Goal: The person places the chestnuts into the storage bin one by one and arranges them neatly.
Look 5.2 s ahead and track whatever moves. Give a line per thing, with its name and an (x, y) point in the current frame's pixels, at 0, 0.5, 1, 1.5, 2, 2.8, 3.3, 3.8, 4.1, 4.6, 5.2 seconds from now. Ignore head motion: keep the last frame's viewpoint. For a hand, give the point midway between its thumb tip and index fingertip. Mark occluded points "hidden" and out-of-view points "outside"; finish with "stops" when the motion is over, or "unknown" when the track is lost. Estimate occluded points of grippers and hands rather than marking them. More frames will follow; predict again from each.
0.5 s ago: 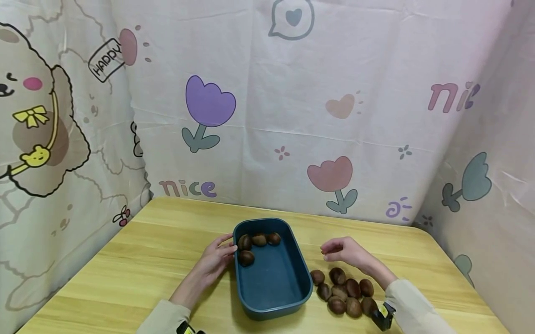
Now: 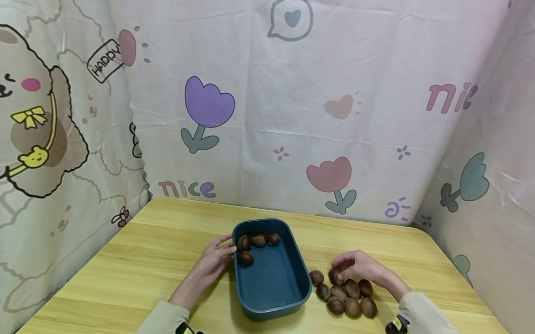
brown chestnut: (335, 276) (335, 276) (333, 275) (333, 270) (327, 258) (300, 237) (281, 242) (263, 248) (261, 250) (259, 253) (260, 257)
right hand: (331, 275) (332, 280) (329, 279) (328, 274) (321, 261) (294, 241) (273, 246) (256, 252) (252, 255) (254, 256) (257, 259)

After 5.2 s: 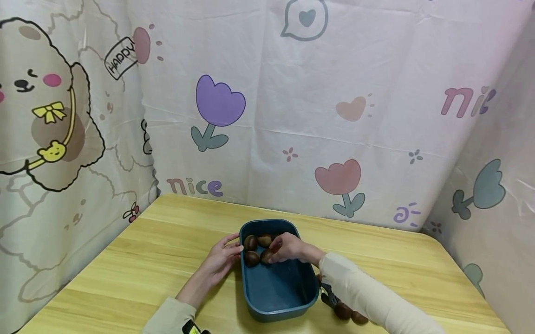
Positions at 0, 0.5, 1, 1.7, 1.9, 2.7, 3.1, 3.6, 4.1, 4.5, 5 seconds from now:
brown chestnut: (373, 293) (373, 293) (373, 293) (373, 293) (373, 293) (373, 290) (373, 287) (361, 273) (341, 260) (324, 243) (306, 235)
right hand: (264, 258) (279, 235) (307, 246) (346, 275) (354, 281) (368, 294) (368, 289) (356, 275) (336, 261) (317, 244) (300, 238)

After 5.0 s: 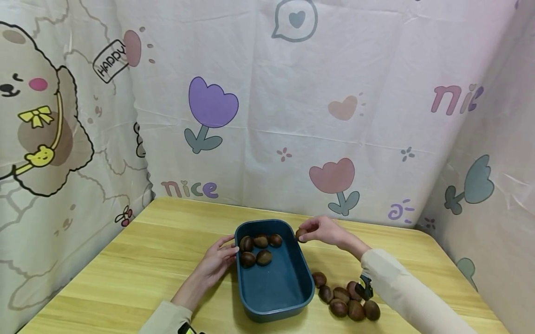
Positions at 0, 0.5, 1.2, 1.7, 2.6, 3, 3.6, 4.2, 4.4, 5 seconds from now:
brown chestnut: (301, 235) (285, 237) (271, 247) (272, 250) (277, 263) stops
brown chestnut: (319, 279) (319, 279) (319, 279) (319, 279) (319, 279) (319, 279) (319, 279) (319, 278) (319, 278) (319, 262)
right hand: (294, 237) (279, 239) (263, 250) (264, 252) (271, 243) (286, 240) (309, 264) (313, 281) (312, 282) (314, 267)

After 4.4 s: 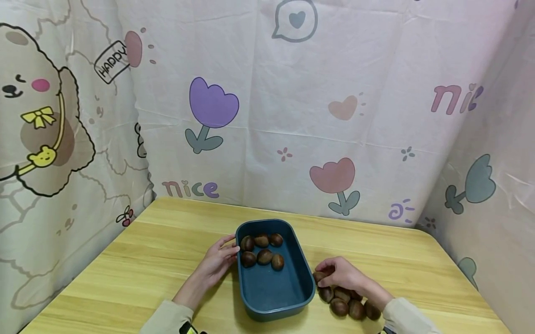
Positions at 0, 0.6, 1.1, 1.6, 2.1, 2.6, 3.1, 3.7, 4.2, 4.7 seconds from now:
brown chestnut: (319, 277) (319, 262) (302, 238) (274, 250) (254, 258) (248, 265) (248, 266) (249, 270) stops
right hand: (313, 282) (314, 266) (296, 242) (266, 254) (245, 262) (240, 269) (240, 269) (245, 266) (264, 252) (295, 251)

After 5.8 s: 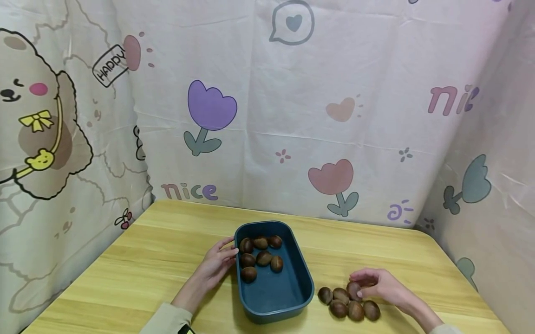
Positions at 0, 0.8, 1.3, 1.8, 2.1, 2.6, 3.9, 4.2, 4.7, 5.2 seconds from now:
brown chestnut: (354, 290) (354, 291) (353, 288) (352, 283) (348, 277) (333, 261) (279, 258) (272, 266) (265, 272) (264, 269)
right hand: (351, 289) (348, 296) (347, 293) (346, 286) (342, 279) (326, 264) (270, 262) (263, 271) (257, 278) (255, 275)

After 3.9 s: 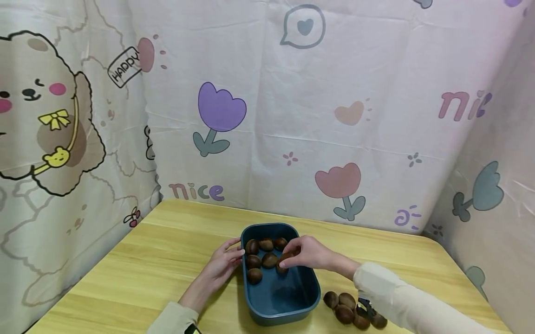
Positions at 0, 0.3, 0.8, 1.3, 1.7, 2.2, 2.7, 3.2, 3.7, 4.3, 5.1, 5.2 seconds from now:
brown chestnut: (286, 260) (279, 268) (272, 273) (270, 270) (269, 274) stops
brown chestnut: (347, 301) (347, 301) (347, 301) (347, 301) (347, 301) (347, 301) (347, 301) (347, 301) (346, 299) (346, 297) (346, 290) (346, 285)
right hand: (277, 264) (269, 273) (263, 279) (261, 276) (262, 279) (267, 275) (291, 254) (323, 277) (341, 299) (341, 300) (341, 293) (341, 291)

